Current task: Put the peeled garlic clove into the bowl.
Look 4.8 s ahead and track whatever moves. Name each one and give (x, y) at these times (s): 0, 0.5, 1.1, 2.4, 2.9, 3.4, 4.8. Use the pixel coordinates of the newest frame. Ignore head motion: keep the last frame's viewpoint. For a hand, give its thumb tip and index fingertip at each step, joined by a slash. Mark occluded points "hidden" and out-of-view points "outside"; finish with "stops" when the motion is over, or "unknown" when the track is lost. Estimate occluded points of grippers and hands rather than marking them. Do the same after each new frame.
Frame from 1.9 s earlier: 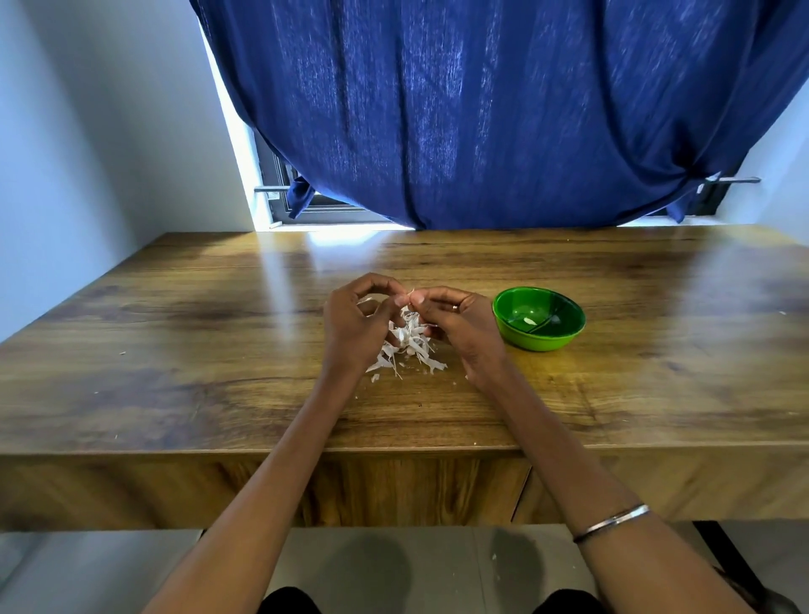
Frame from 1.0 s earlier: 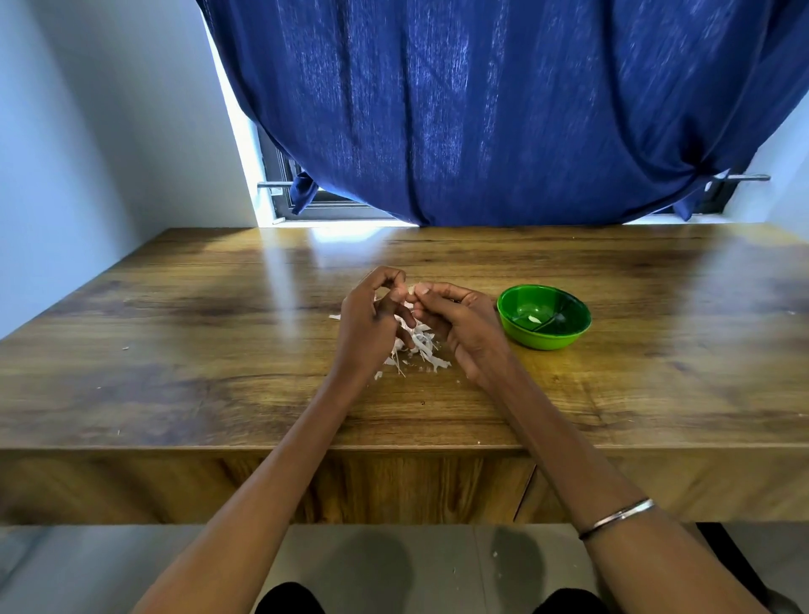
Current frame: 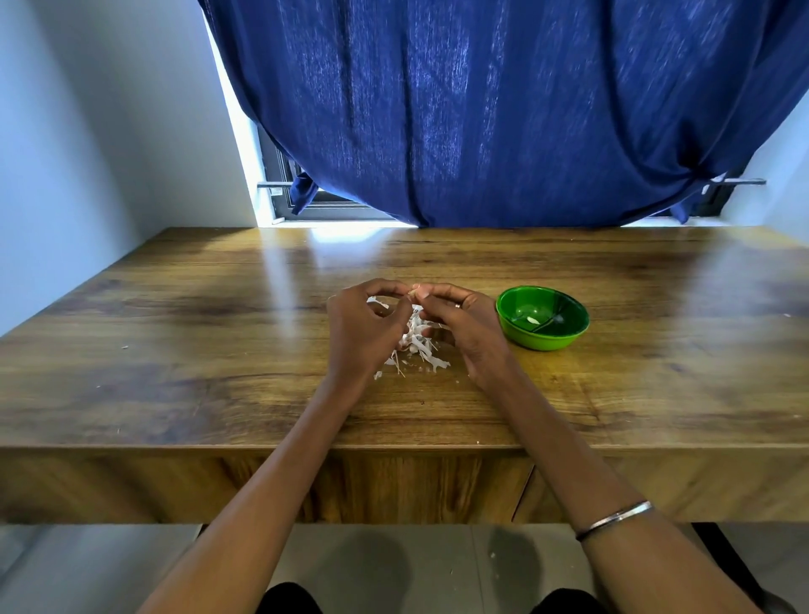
left hand: (407, 294)/(407, 289) (414, 303)/(405, 298) (420, 295)/(409, 298) (394, 289)/(394, 278) (401, 286)/(401, 278) (399, 295)/(401, 289) (403, 289)/(406, 286)
right hand: (416, 294)/(415, 291) (411, 299)/(413, 296) (413, 299)/(413, 297) (418, 288)/(415, 281) (410, 292)/(407, 290) (409, 300)/(400, 303) (404, 294)/(408, 289)

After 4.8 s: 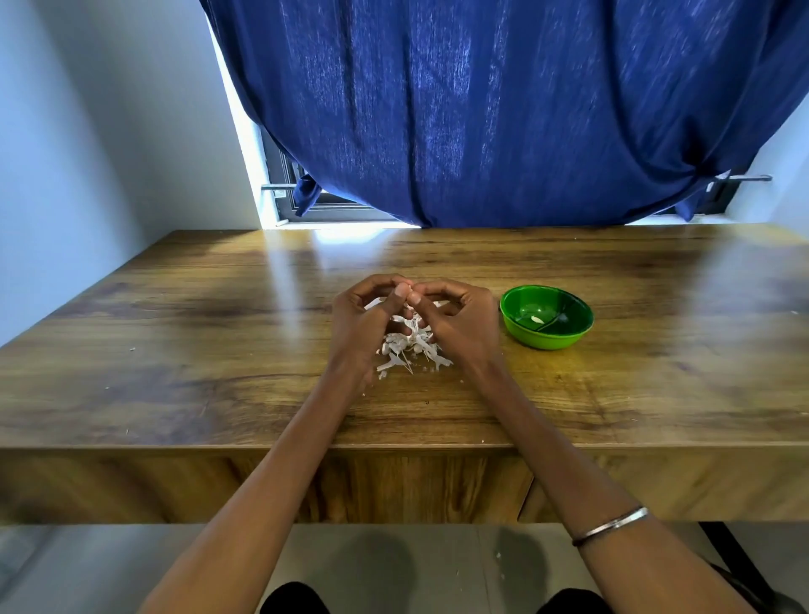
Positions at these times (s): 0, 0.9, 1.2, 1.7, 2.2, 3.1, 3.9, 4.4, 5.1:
small garlic clove: (410, 290) (407, 289) (405, 291) (409, 294) (477, 283) hidden hidden hidden hidden
pale garlic clove: hidden hidden hidden hidden hidden hidden (424, 346) (418, 297) (419, 291)
left hand: (407, 289)/(410, 286) (405, 286)/(408, 292) (403, 291)/(404, 292) (403, 290)/(402, 293) (410, 292)/(413, 295) (356, 290)/(373, 281) (364, 287)/(380, 292) (383, 282)/(400, 288) (415, 294)/(408, 290)
right hand: (408, 294)/(412, 289) (411, 289)/(413, 288) (404, 292)/(408, 281) (406, 293)/(412, 291) (478, 289)/(474, 279) (493, 289)/(477, 281) (426, 349)/(415, 341) (417, 303)/(422, 300) (421, 299)/(423, 290)

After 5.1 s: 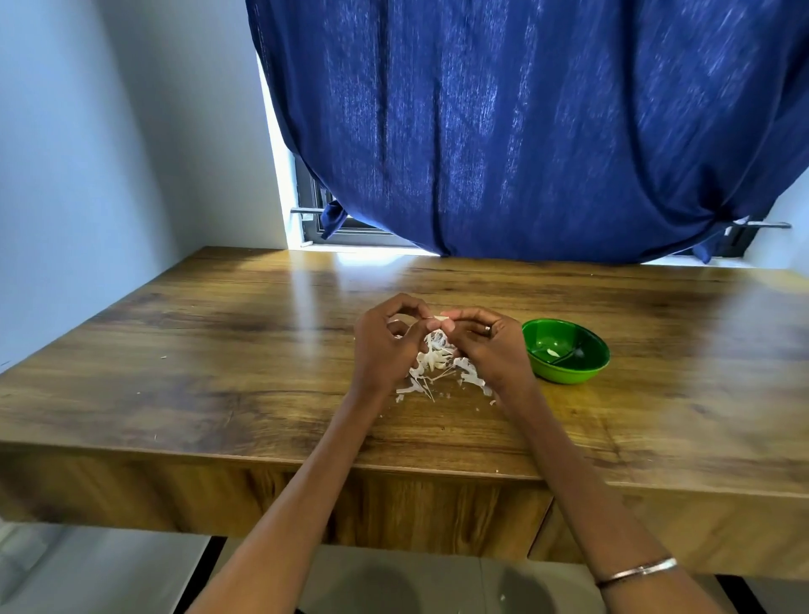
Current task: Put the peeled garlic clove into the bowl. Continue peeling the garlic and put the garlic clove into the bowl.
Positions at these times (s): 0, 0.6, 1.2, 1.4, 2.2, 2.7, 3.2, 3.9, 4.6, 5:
left hand: (436, 322)/(429, 317) (416, 317)/(425, 314) (425, 312)/(427, 309) (438, 319)/(432, 309) (419, 334)/(429, 330) (413, 330)/(429, 331) (432, 322)/(430, 320) (429, 333)/(435, 327) (428, 317)/(425, 311) (435, 322)/(431, 313)

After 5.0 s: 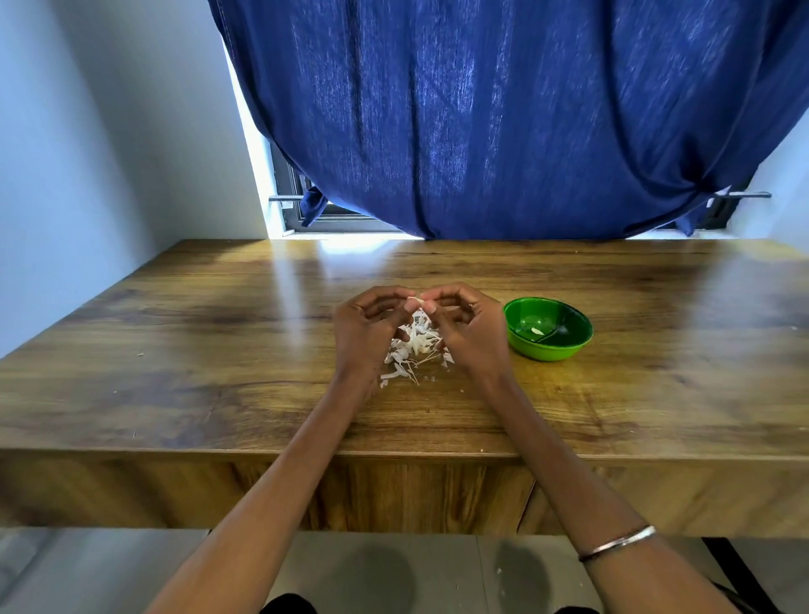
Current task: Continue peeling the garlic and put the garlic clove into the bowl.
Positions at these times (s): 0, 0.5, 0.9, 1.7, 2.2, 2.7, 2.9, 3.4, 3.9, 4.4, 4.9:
left hand: (417, 305)/(412, 296) (419, 308)/(414, 303) (425, 315)/(416, 316) (420, 308)/(424, 290) (429, 308)/(424, 302) (409, 299)/(405, 295) (413, 304)/(412, 298) (420, 313)/(418, 304) (421, 315)/(413, 314) (426, 308)/(419, 304) (400, 319)/(416, 310)
right hand: (421, 305)/(423, 299) (422, 308)/(427, 304) (426, 312)/(426, 312) (430, 307)/(432, 301) (430, 307)/(433, 302) (416, 318)/(416, 314) (422, 316)/(421, 309) (424, 310)/(427, 306) (429, 311)/(427, 309) (423, 307)/(427, 301) (425, 315)/(424, 312)

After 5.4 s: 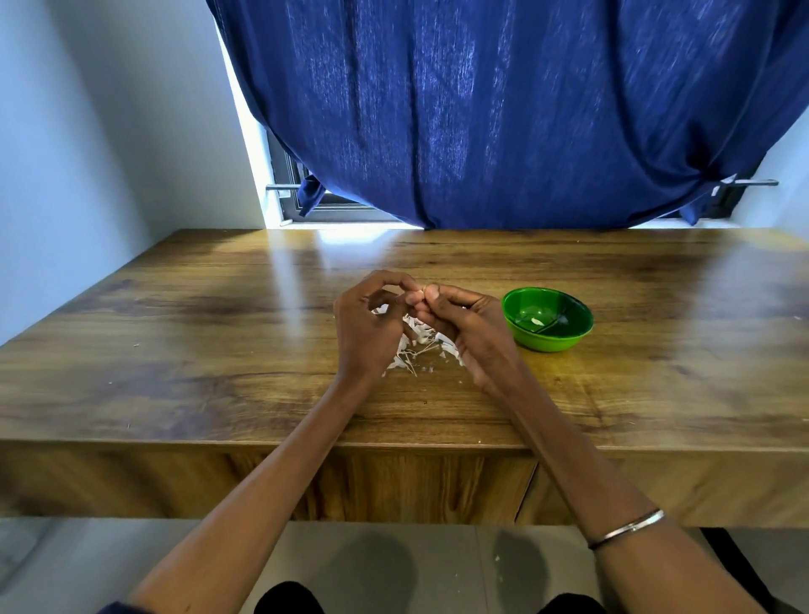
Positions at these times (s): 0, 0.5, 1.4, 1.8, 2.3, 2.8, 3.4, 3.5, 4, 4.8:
pale garlic clove: (422, 292) (419, 294) (424, 295) (417, 297) (416, 297) (404, 297) (419, 294) (420, 293) (417, 298) (535, 288)
left hand: (407, 298)/(414, 289) (411, 296)/(419, 287) (422, 301)/(419, 293) (408, 308)/(411, 304) (402, 304)/(418, 291) (395, 296)/(408, 286) (415, 300)/(412, 290) (416, 298)/(416, 289) (388, 308)/(406, 297) (417, 300)/(419, 293)
right hand: (427, 294)/(418, 291) (424, 298)/(419, 293) (428, 297)/(425, 288) (416, 303)/(418, 301) (423, 307)/(417, 302) (409, 308)/(407, 306) (424, 298)/(422, 299) (426, 298)/(423, 299) (419, 301)/(417, 304) (538, 285)/(542, 289)

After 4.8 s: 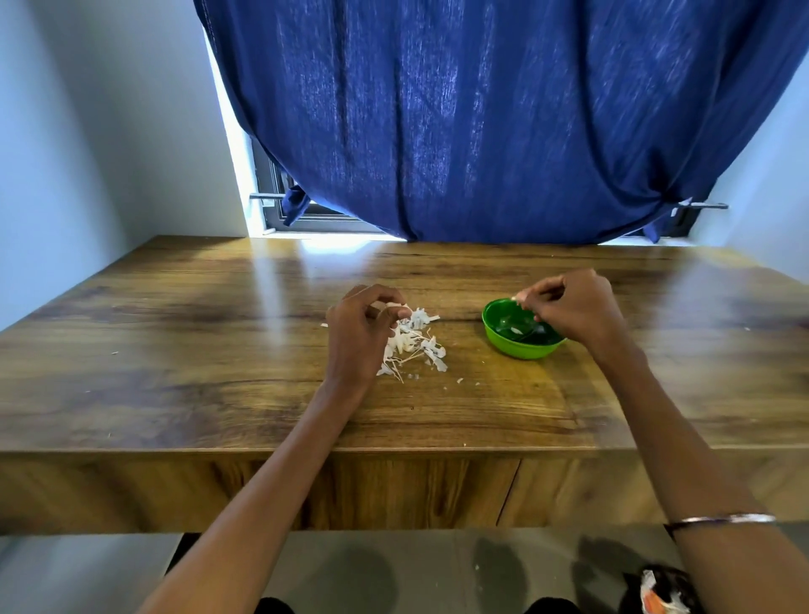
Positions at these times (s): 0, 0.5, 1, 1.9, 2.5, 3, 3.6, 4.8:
pale garlic clove: (516, 299) (521, 300) (517, 337) stops
garlic clove with papery skin: (397, 306) (402, 309) (403, 305) (403, 309) (408, 301) stops
left hand: (405, 309)/(407, 302) (395, 307)/(404, 299) (390, 310)/(400, 298) (382, 308)/(393, 309) (408, 303)/(405, 292) (407, 305)/(400, 297) (408, 310)/(406, 306) (404, 301)/(401, 300)
right hand: (518, 295)/(522, 299) (527, 297)/(518, 294) (404, 318)/(405, 313) (405, 313)/(401, 314) (412, 307)/(418, 287) (411, 308)/(413, 299) stops

